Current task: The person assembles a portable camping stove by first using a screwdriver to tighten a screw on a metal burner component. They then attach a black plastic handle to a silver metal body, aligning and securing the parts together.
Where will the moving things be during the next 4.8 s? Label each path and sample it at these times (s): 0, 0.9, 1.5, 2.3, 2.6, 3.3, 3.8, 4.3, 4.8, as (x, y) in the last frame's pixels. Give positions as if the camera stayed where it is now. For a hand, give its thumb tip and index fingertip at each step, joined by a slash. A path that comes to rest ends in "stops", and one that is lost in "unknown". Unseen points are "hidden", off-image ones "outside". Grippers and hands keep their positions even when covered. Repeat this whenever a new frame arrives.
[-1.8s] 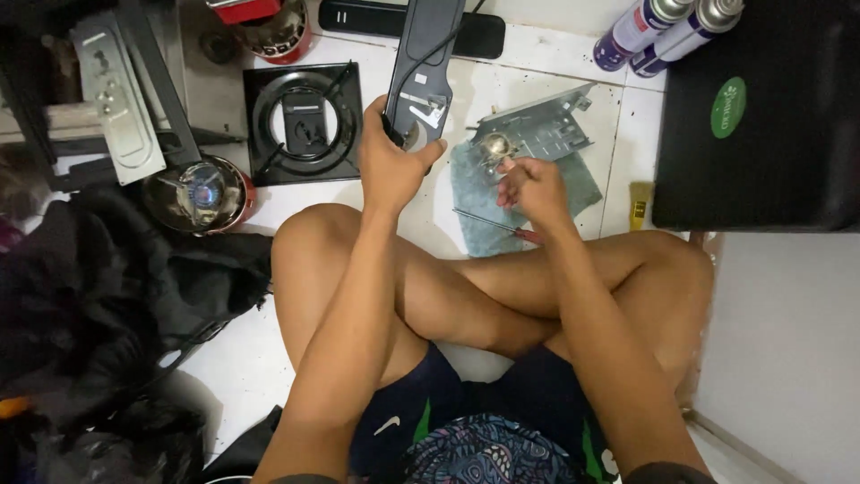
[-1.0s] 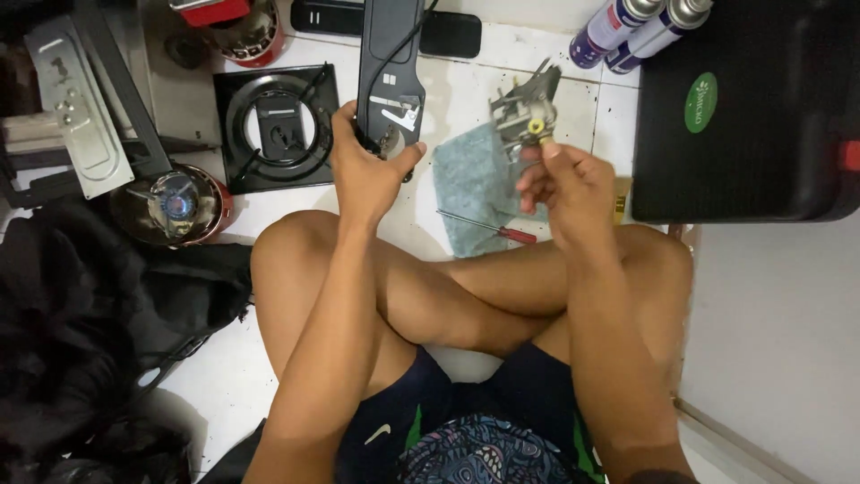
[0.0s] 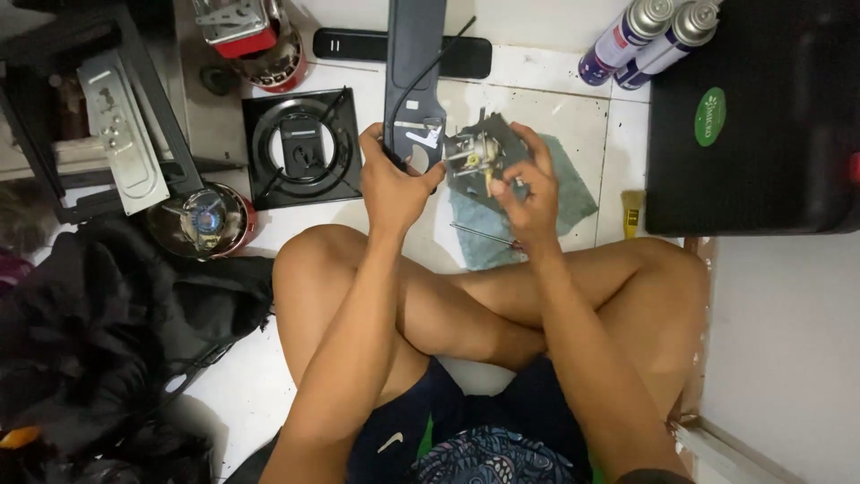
long black Omicko stove panel with wire: (414, 70) (417, 76) (420, 84) (339, 107) (336, 101) (356, 101) (358, 114) (358, 118) (375, 139)
silver metal stove tray with gas valve: (489, 153) (494, 162) (495, 163) (498, 167) (512, 168) (508, 173) (505, 175) (498, 197) (510, 206)
left hand: (436, 168)/(386, 133) (442, 163)/(395, 127) (422, 166)/(402, 135) (397, 133)/(372, 115) (366, 118)/(341, 114) (393, 127)/(377, 99) (354, 146)/(374, 136) (355, 130)/(368, 162) (358, 129)/(420, 143)
right hand: (488, 177)/(501, 188) (487, 206)/(534, 141) (490, 211)/(535, 145) (509, 216)/(537, 144) (520, 220)/(545, 149) (513, 221)/(536, 151) (514, 222)/(542, 149) (510, 233)/(536, 163) (520, 246)/(543, 172)

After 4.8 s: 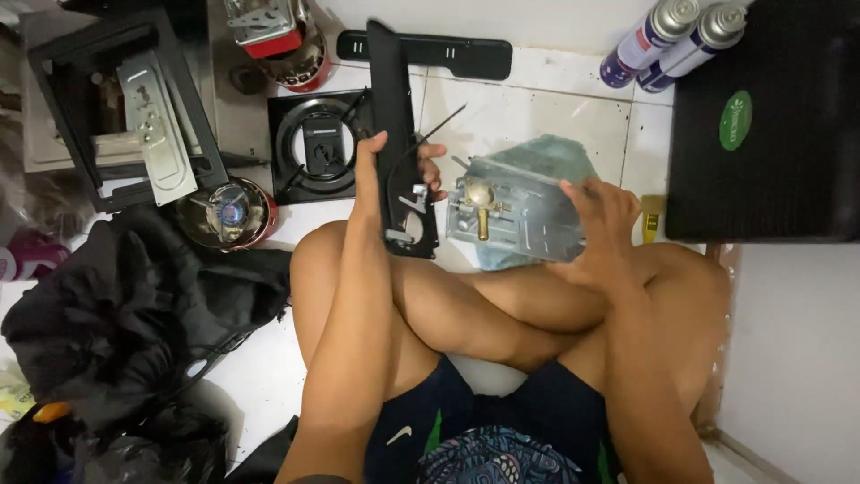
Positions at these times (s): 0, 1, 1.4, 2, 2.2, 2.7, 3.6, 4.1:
long black Omicko stove panel with wire: (395, 141) (437, 143) (443, 144) (454, 134) (453, 130) (470, 122) (531, 163) (542, 163)
silver metal stove tray with gas valve: (527, 212) (530, 223) (534, 221) (534, 220) (535, 219) (527, 192) stops
left hand: (379, 131)/(440, 147) (419, 174)/(436, 158) (431, 209)/(430, 136) (421, 198)/(429, 134) (415, 198)/(425, 131) (427, 194)/(439, 127) (467, 211)/(493, 167) (472, 213)/(498, 170)
right hand: (535, 253)/(561, 179) (535, 258)/(559, 189) (536, 256)/(559, 190) (535, 252)/(560, 186) (538, 254)/(563, 186) (525, 223)/(528, 161) (564, 194)/(563, 190) (562, 175)/(559, 177)

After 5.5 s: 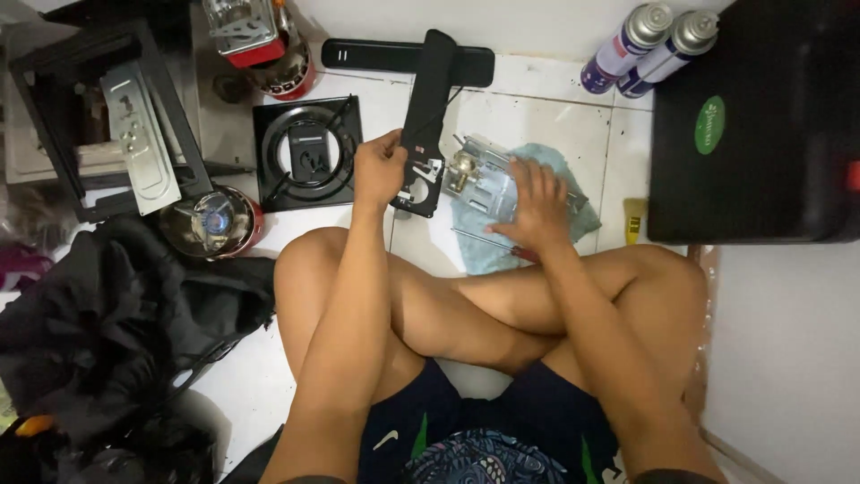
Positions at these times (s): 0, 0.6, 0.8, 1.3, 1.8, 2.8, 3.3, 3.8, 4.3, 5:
long black Omicko stove panel with wire: (426, 121) (429, 119) (431, 114) (423, 115) (421, 113) (451, 113) (447, 110) (452, 112) (459, 120) (467, 119)
silver metal stove tray with gas valve: (508, 191) (512, 189) (513, 189) (512, 187) (520, 194) (518, 202) (519, 204) (537, 211) (549, 209) (545, 204)
left hand: (400, 149)/(400, 133) (399, 155)/(401, 145) (399, 153)/(404, 146) (397, 152)/(401, 147) (396, 149)/(398, 146) (429, 154)/(430, 147) (428, 153)/(426, 145) (431, 149)/(428, 145) (435, 152)/(433, 147) (437, 154)/(437, 151)
right hand: (488, 231)/(511, 159) (493, 227)/(520, 159) (492, 226)/(516, 161) (497, 225)/(524, 157) (506, 233)/(534, 159) (505, 233)/(533, 164) (498, 229)/(524, 165) (522, 241)/(517, 161) (532, 234)/(510, 154) (521, 243)/(503, 155)

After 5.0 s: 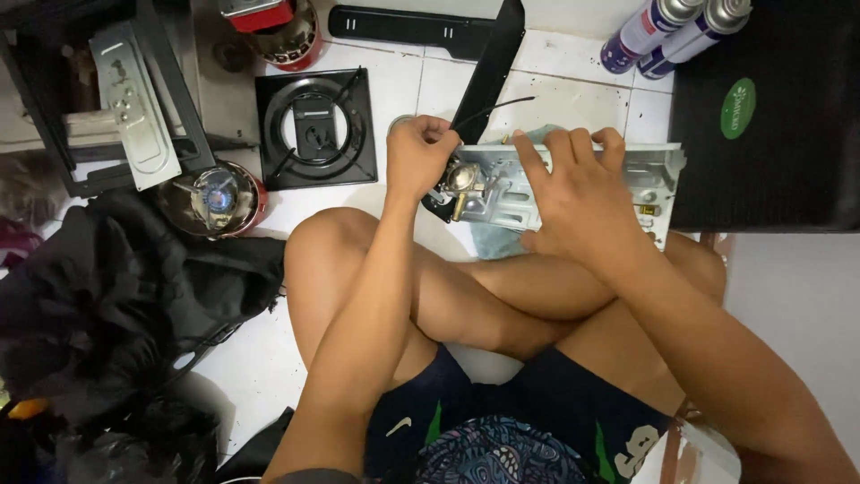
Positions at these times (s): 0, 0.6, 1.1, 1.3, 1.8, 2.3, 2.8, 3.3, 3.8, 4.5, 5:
long black Omicko stove panel with wire: (480, 100) (474, 99) (473, 97) (472, 92) (452, 87) (452, 83) (443, 83) (435, 89) (440, 121) (465, 131) (458, 127)
silver metal stove tray with gas valve: (562, 190) (545, 196) (546, 193) (540, 194) (537, 187) (543, 176) (558, 162) (535, 154) (534, 178) (569, 208) (563, 211)
left hand: (448, 136)/(447, 133) (442, 129)/(444, 131) (456, 129)/(451, 134) (461, 126)/(457, 131) (429, 110)/(455, 124) (419, 105)/(464, 99) (435, 136)/(474, 107) (454, 135)/(489, 136) (497, 164)/(473, 160) (546, 197)/(519, 177) (537, 197)/(506, 175)
right hand: (534, 230)/(520, 136) (499, 230)/(520, 144) (508, 223)/(524, 141) (500, 226)/(521, 142) (496, 213)/(526, 136) (497, 205)/(533, 120) (522, 197)/(538, 99) (517, 205)/(519, 97) (522, 222)/(512, 120) (595, 198)/(594, 145) (569, 203)/(570, 160)

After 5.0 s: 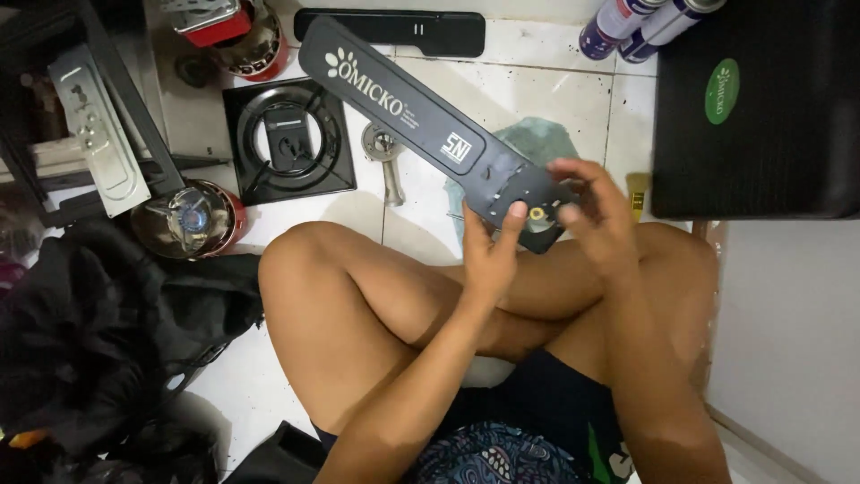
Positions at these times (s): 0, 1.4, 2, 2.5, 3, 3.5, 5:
long black Omicko stove panel with wire: (437, 134) (398, 102) (415, 110) (410, 103) (404, 113) (397, 113) (399, 130)
silver metal stove tray with gas valve: (551, 218) (550, 164) (600, 205) (605, 203) (613, 221) (610, 224) (608, 241)
left hand: (522, 205)/(491, 181) (405, 191)/(425, 168) (408, 201)/(452, 131) (402, 202)/(452, 134) (403, 220)/(450, 145) (407, 216)/(450, 157) (401, 261)/(451, 160)
right hand: (556, 211)/(557, 163) (518, 185)/(534, 166) (569, 210)/(568, 179) (574, 213)/(605, 160) (574, 239)/(571, 198) (566, 245)/(564, 209) (570, 271)/(561, 230)

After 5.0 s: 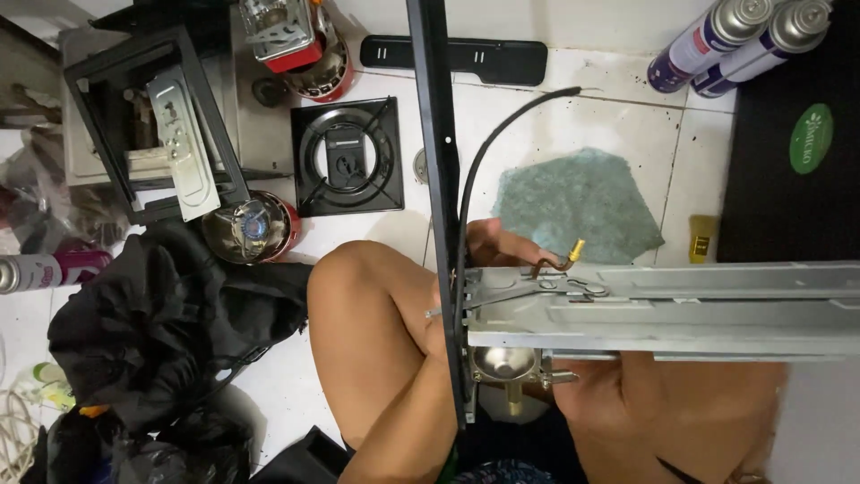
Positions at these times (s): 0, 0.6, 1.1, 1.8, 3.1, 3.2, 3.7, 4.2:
long black Omicko stove panel with wire: (443, 181) (483, 150) (537, 116) (530, 117) (517, 126) (517, 126) (513, 131) (497, 136)
silver metal stove tray with gas valve: (665, 312) (680, 285) (688, 245) (674, 238) (671, 258) (669, 259) (667, 261) (663, 301)
left hand: (433, 319)/(496, 216) (479, 259)/(509, 197) (508, 218)/(527, 172) (531, 237)/(516, 165) (516, 269)/(498, 199) (520, 272)/(496, 195) (506, 282)/(489, 182) (490, 307)/(498, 197)
right hand: (617, 337)/(612, 290) (574, 277)/(634, 281) (652, 244)/(647, 206) (645, 237)/(649, 204) (614, 257)/(650, 228) (619, 258)/(653, 228) (619, 261)/(644, 230) (610, 261)/(627, 285)

